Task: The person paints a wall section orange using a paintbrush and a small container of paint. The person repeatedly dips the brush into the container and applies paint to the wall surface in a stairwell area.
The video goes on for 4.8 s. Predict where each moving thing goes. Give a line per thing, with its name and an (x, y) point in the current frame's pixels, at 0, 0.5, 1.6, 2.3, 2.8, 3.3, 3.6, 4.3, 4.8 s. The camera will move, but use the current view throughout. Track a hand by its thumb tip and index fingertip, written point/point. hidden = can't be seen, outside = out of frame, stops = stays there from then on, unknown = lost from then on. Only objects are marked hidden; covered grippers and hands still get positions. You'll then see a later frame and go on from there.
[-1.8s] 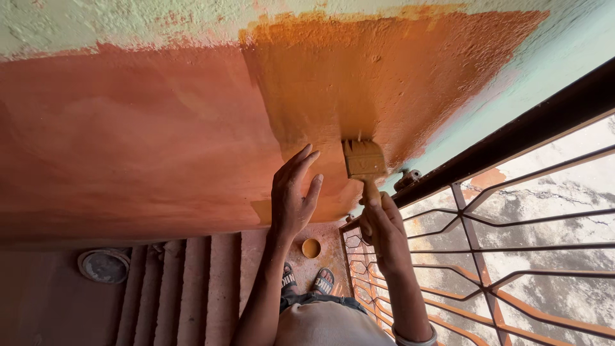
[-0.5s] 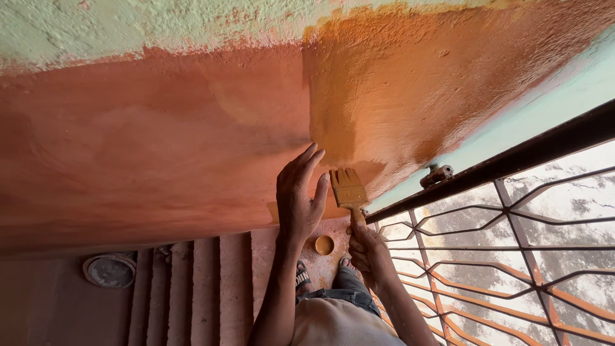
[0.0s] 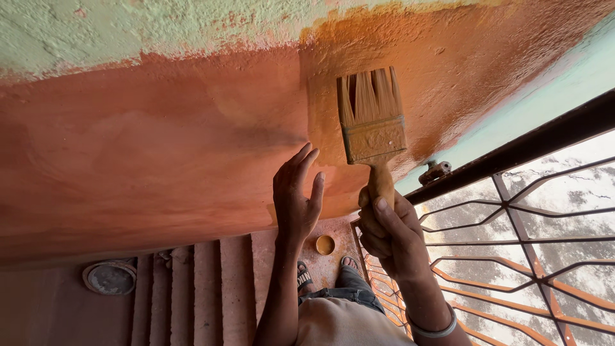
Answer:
wide wooden-handled paintbrush: (375, 146) (348, 178) (359, 157) (373, 151) (345, 174) (344, 181) (349, 163) (341, 184) (387, 162)
left hand: (320, 174)/(313, 149) (318, 175)/(311, 151) (317, 175)/(310, 152) (317, 175)/(312, 153) (311, 174)/(305, 151) (311, 174)/(304, 152) (311, 172)/(304, 148) (312, 169)/(308, 145) (341, 174)/(339, 154)
right hand: (383, 200)/(363, 204) (358, 208)/(348, 218) (373, 203)/(357, 211) (385, 201)/(365, 206) (359, 209)/(347, 218) (354, 213)/(346, 222) (363, 206)/(347, 213) (349, 211)/(339, 220) (400, 205)/(381, 210)

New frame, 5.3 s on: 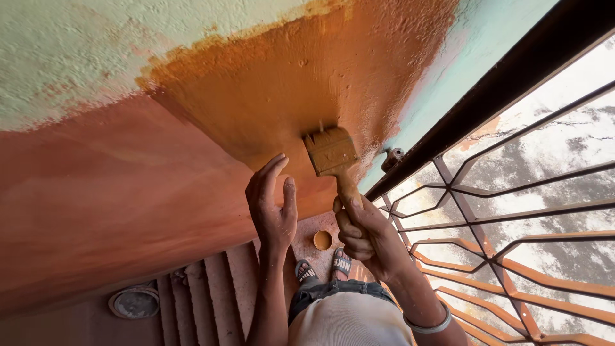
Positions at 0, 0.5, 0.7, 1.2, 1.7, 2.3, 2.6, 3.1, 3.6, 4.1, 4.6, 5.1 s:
wide wooden-handled paintbrush: (334, 161) (361, 193) (364, 171) (366, 176) (389, 154) (362, 185) (394, 145) (363, 181) (369, 182) (408, 155) (360, 198) (366, 159)
left hand: (290, 179)/(285, 160) (319, 181)/(314, 161) (322, 181)/(318, 161) (327, 179)/(324, 158) (330, 179)/(326, 159) (333, 178)/(328, 157) (335, 177)/(331, 156) (337, 177)/(332, 156) (340, 176)/(337, 155) (342, 176)/(338, 154) (339, 177)/(336, 155) (333, 178)/(328, 156)
right hand: (359, 207)/(344, 214) (371, 218)/(358, 221) (376, 201)/(362, 207) (379, 210)/(366, 214) (408, 206)/(387, 207) (373, 211)/(361, 216) (413, 198)/(386, 199) (378, 210)/(362, 216) (386, 208)/(368, 217) (428, 203)/(396, 204) (370, 221)/(359, 221) (382, 196)/(364, 198)

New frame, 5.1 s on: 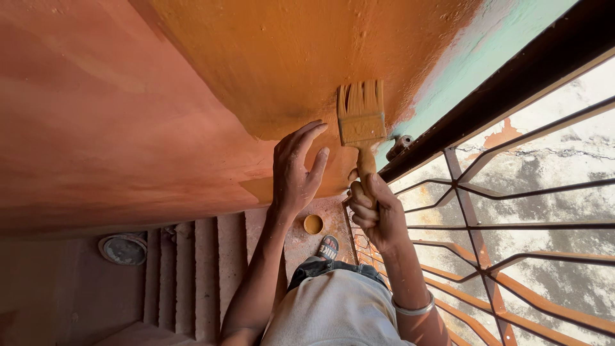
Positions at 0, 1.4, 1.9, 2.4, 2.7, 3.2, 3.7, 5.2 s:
wide wooden-handled paintbrush: (363, 135) (408, 114) (353, 166) (358, 138) (344, 157) (340, 132) (310, 118) (284, 124)
left hand: (324, 150)/(321, 126) (324, 148)/(322, 125) (322, 149)/(319, 125) (310, 146)/(307, 123) (302, 147)/(299, 120) (292, 147)/(287, 120) (266, 138)/(256, 110) (196, 92)/(171, 48)
right hand: (375, 176)/(356, 177) (423, 174)/(386, 172) (367, 195)/(349, 200) (371, 179)/(351, 182) (358, 187)/(340, 192) (351, 174)/(339, 179) (339, 171)/(317, 172) (304, 170)/(287, 173)

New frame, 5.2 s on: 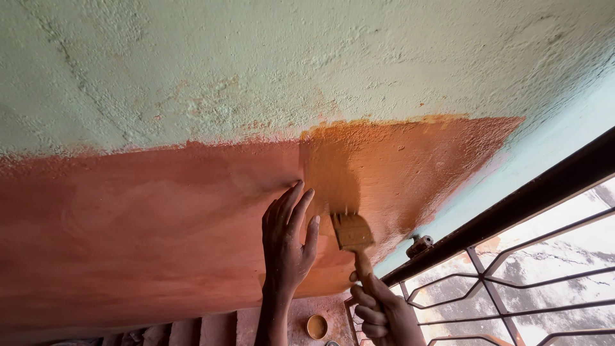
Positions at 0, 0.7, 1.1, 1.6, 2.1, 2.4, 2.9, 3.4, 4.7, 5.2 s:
wide wooden-handled paintbrush: (356, 239) (338, 260) (350, 184) (332, 256) (353, 233) (364, 254) (391, 256) (442, 231) (411, 261) (408, 266)
left hand: (314, 217)/(309, 190) (295, 205)/(304, 180) (291, 206)/(289, 174) (296, 217)/(293, 187) (313, 236)/(305, 207) (330, 249)/(323, 220) (372, 245)/(367, 217) (382, 249)/(380, 223) (397, 247)/(401, 225) (397, 248)/(399, 225)
right hand: (372, 278)/(358, 279) (349, 287)/(339, 294) (371, 248)/(343, 246) (342, 285)/(331, 290) (363, 276)/(348, 275) (372, 286)/(363, 290) (401, 291)/(388, 291) (454, 281)/(431, 275) (423, 292)/(407, 294) (421, 298)/(414, 301)

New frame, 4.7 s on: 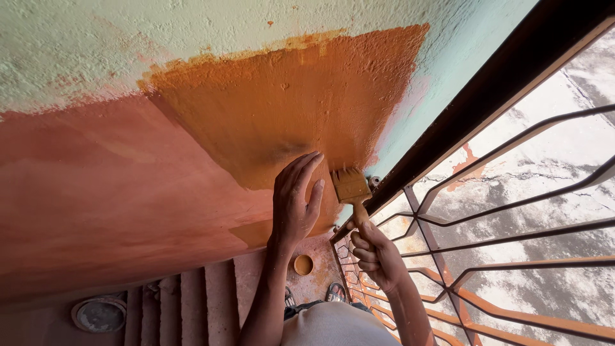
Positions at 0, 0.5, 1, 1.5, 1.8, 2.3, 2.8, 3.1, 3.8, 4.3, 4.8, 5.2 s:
wide wooden-handled paintbrush: (354, 192) (356, 197) (385, 163) (336, 193) (353, 156) (308, 173) (283, 215) (256, 161) (238, 171) (249, 207) (226, 151) (253, 216)
left hand: (319, 180)/(318, 154) (319, 180)/(317, 154) (316, 180)/(315, 154) (299, 184)/(296, 158) (289, 185)/(285, 159) (259, 187)/(252, 162) (236, 187)/(228, 160) (221, 185)/(213, 159) (206, 191)/(195, 166) stops
right hand: (366, 223)/(351, 227) (370, 228)/(363, 232) (403, 213)/(378, 210) (354, 223)/(343, 228) (374, 210)/(346, 207) (333, 217)/(313, 221) (296, 240)/(284, 241) (285, 222)/(262, 222) (261, 215)/(248, 222) (261, 235)/(251, 241) (242, 210)/(221, 210) (261, 241)/(254, 244)

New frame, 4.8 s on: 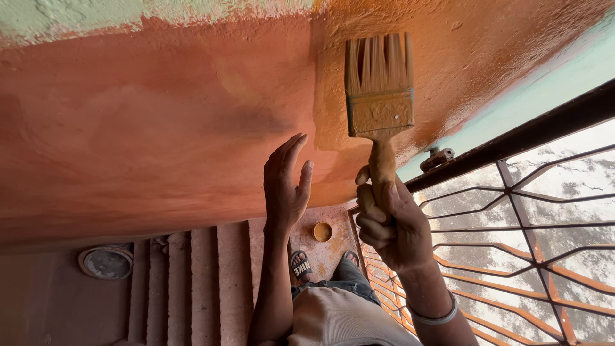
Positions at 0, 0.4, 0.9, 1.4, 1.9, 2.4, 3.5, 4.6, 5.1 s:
wide wooden-handled paintbrush: (381, 120) (341, 191) (354, 168) (398, 144) (377, 158) (370, 187) (470, 147) (420, 189) (435, 172)
left hand: (309, 161)/(303, 137) (310, 162)/(305, 137) (318, 165)/(315, 139) (326, 169)/(322, 143) (332, 173)/(330, 147) (348, 174)/(348, 148) (392, 172)/(394, 147) (422, 177)/(427, 153) (420, 177)/(423, 152)
right hand: (395, 185)/(361, 182) (350, 217)/(341, 220) (366, 208)/(349, 210) (407, 203)/(380, 197) (392, 203)/(370, 202) (378, 209)/(361, 212) (483, 202)/(450, 195) (426, 211)/(413, 216) (445, 205)/(431, 207)

